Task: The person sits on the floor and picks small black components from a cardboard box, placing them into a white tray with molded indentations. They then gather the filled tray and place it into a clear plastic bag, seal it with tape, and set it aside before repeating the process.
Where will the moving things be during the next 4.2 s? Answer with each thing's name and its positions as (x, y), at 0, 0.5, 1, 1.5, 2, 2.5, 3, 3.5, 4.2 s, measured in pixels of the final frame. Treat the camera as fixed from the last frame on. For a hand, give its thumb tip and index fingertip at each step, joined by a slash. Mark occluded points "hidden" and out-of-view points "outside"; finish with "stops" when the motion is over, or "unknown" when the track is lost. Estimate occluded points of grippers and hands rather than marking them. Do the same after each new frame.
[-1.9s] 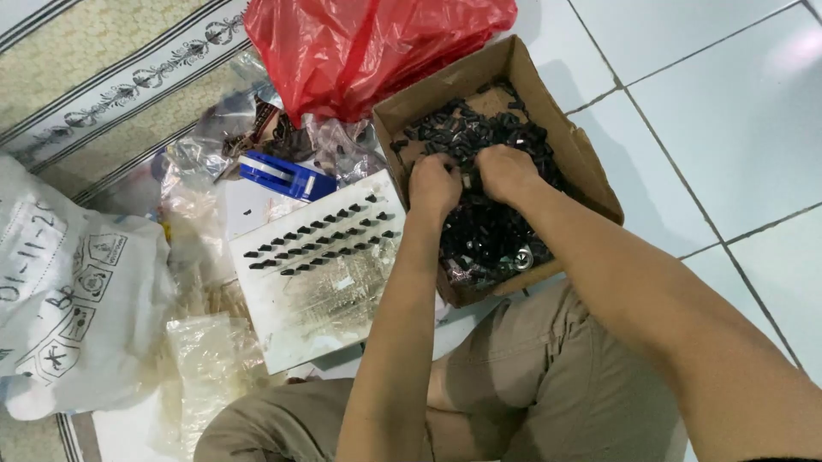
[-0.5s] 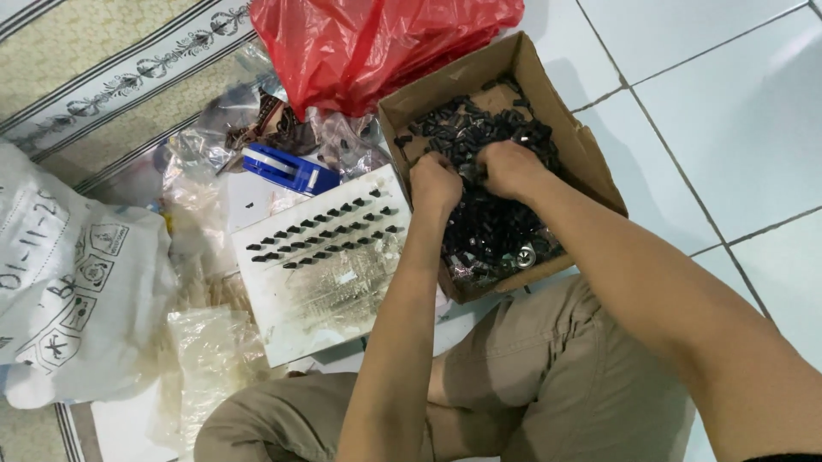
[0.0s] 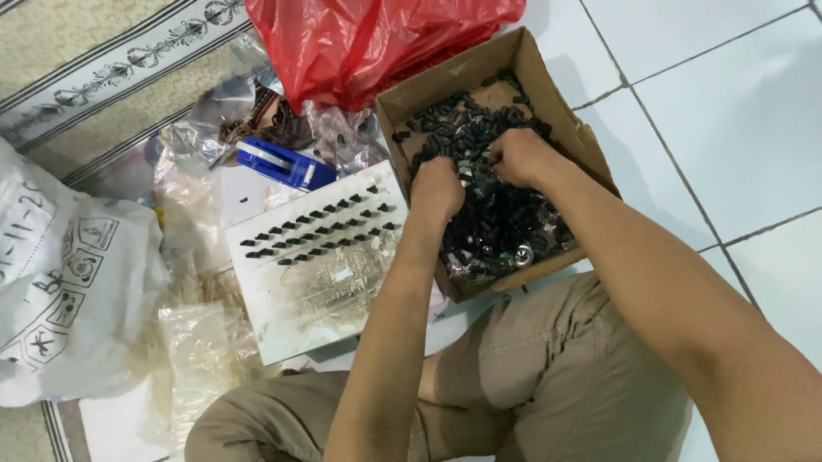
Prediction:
left hand: (449, 180)/(452, 188) (457, 176)/(459, 177) (482, 168)/(479, 169) (483, 167)/(471, 174) (483, 159)/(478, 168) (470, 180)/(465, 174) (465, 173)/(467, 167) (472, 172)/(474, 166) (476, 190)/(475, 184)

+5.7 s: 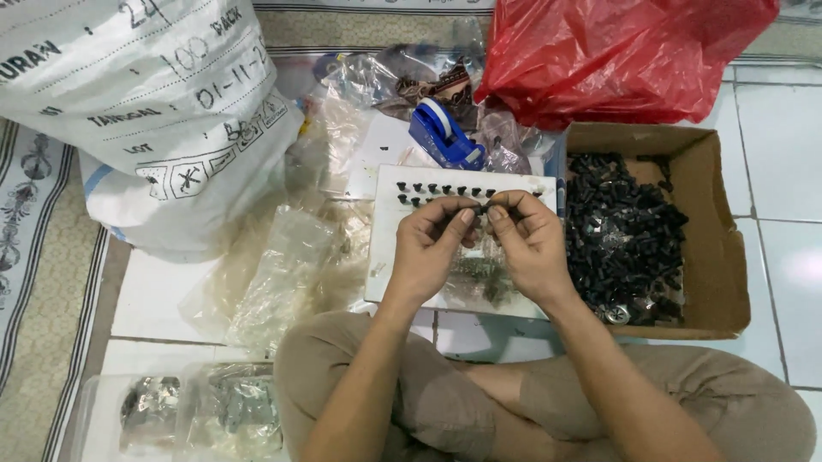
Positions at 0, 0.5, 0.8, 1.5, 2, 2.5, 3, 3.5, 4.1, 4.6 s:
small black component: (480, 209) (486, 213) (489, 203) (416, 213) (412, 214) (411, 219) hidden hidden hidden hidden
left hand: (470, 211)/(477, 206) (475, 210)/(484, 202) (475, 206)/(484, 195) (374, 264)/(371, 226) (395, 268)/(394, 228) (392, 268)/(394, 229) (399, 242)/(385, 234) (615, 291)/(617, 271) (641, 279)/(644, 269) (643, 243)/(629, 245)
right hand: (493, 208)/(486, 209) (492, 217)/(487, 213) (508, 199)/(497, 185) (420, 213)/(413, 206) (413, 217)/(412, 211) (415, 223)/(411, 211) (477, 198)/(477, 189) (664, 261)/(669, 253) (656, 280)/(648, 269) (657, 248)/(652, 243)

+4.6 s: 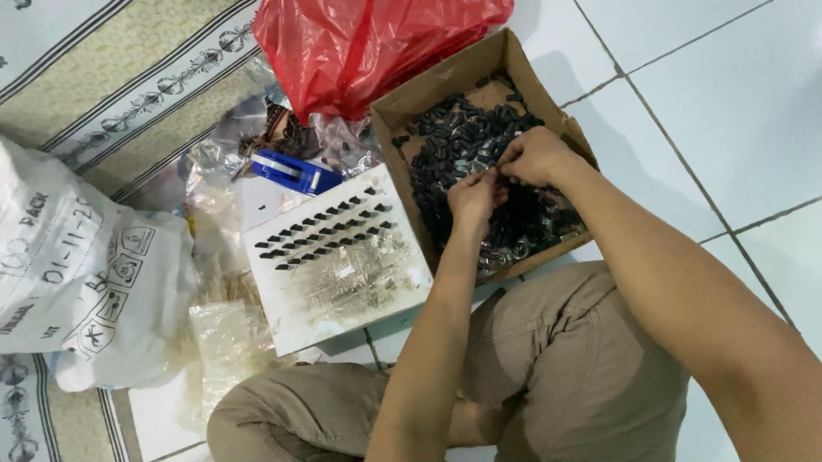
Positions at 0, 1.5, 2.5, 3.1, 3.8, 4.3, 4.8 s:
small black component: (497, 169) (298, 259) (298, 254) (292, 252) (262, 265) (269, 263) (274, 266)
left hand: (494, 169)/(493, 173) (264, 283)/(273, 269) (265, 270)/(272, 260) (258, 270)/(265, 259) (239, 335)/(230, 304) (243, 333)/(237, 293) (249, 320)/(248, 287)
right hand: (501, 169)/(501, 164) (289, 275)/(284, 262) (290, 265)/(283, 260) (284, 263)/(275, 249) (245, 276)/(240, 271) (258, 274)/(255, 270) (263, 278)/(259, 270)

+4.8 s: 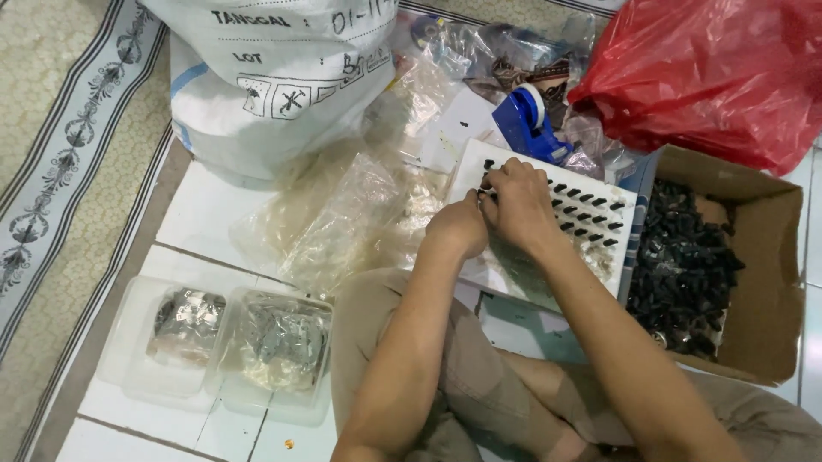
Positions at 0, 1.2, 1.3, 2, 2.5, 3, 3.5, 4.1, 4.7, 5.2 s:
small clear plastic bag: hidden (300, 261) (299, 262) (563, 395) (618, 441) (588, 415) (592, 398) (597, 360) (611, 358) (619, 356)
left hand: (473, 229)/(472, 197) (281, 263)/(286, 257) (282, 260)/(283, 255) (547, 363)/(532, 377) outside/(620, 447) (579, 432)/(572, 422) (586, 411)/(588, 393) (603, 385)/(601, 379) (600, 359)/(592, 350) (611, 359)/(594, 348)
right hand: (487, 200)/(490, 191) (535, 310)/(533, 295) (537, 318)/(532, 305) (559, 439)/(564, 410) (640, 461)/(646, 424) (603, 441)/(612, 415) (613, 403)/(605, 378) (600, 363)/(596, 350) (613, 378)/(620, 364) (646, 368)/(645, 341)

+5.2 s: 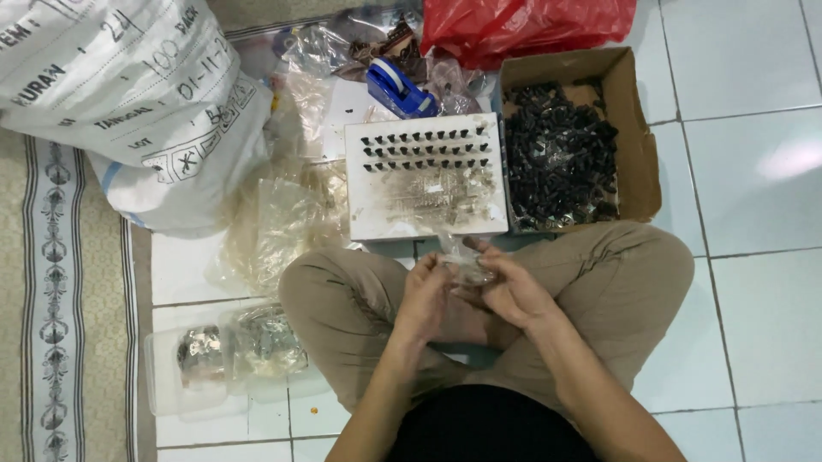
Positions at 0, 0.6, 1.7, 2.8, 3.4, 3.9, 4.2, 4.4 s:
small clear plastic bag: (462, 259) (450, 248) (438, 224) (426, 224) (419, 215) (417, 217) (410, 216) (390, 210)
pair of small black components: (478, 163) (478, 163) (452, 204) hidden hidden hidden hidden hidden
pair of small black components: (451, 164) (451, 164) (451, 164) (451, 164) (448, 168) (423, 219) hidden hidden
left hand: (464, 263)/(456, 260) (438, 253)/(438, 248) (434, 228)/(429, 220) (406, 231)/(408, 221) (402, 222)/(402, 213) (405, 218)/(406, 210) (391, 219)/(392, 208) (371, 217)/(375, 205)
right hand: (470, 261)/(468, 242) (466, 253)/(460, 228) (448, 208)/(447, 196) (456, 180)/(454, 165) (443, 170)/(438, 163) (424, 223)/(415, 218) (419, 225)/(412, 212) (432, 187)/(431, 174)

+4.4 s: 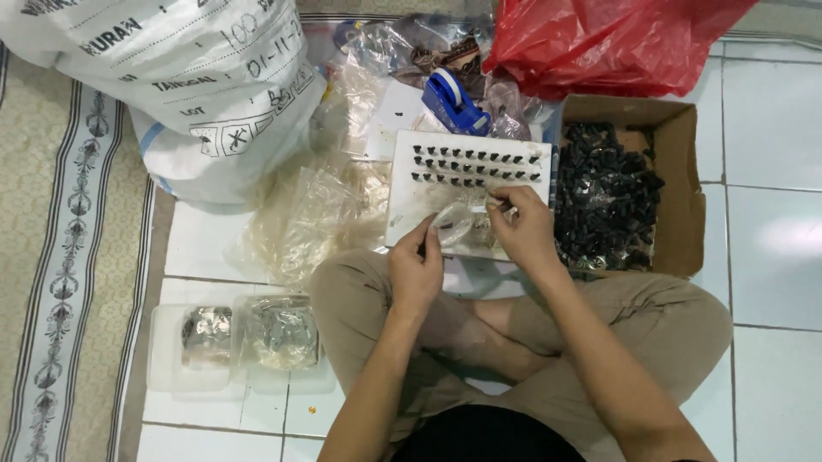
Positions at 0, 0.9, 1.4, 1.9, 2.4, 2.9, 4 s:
small clear plastic bag: (452, 223) (448, 222) (447, 222) (439, 222) (436, 227) (431, 220) (432, 228)
pair of small black components: (474, 182) (452, 214) hidden hidden hidden hidden hidden
pair of small black components: (448, 180) (448, 180) (448, 180) (445, 176) (429, 218) hidden hidden
left hand: (433, 227)/(435, 214) (433, 223)/(435, 214) (424, 227)/(426, 212) (421, 225)/(421, 211) (419, 221)/(419, 210) (407, 224)/(408, 210) (408, 219)/(413, 206)
right hand: (492, 207)/(493, 193) (456, 217)/(448, 209) (479, 204)/(474, 194) (442, 186)/(440, 176) (434, 227)/(432, 223) (459, 186)/(453, 176) (426, 231)/(418, 229)

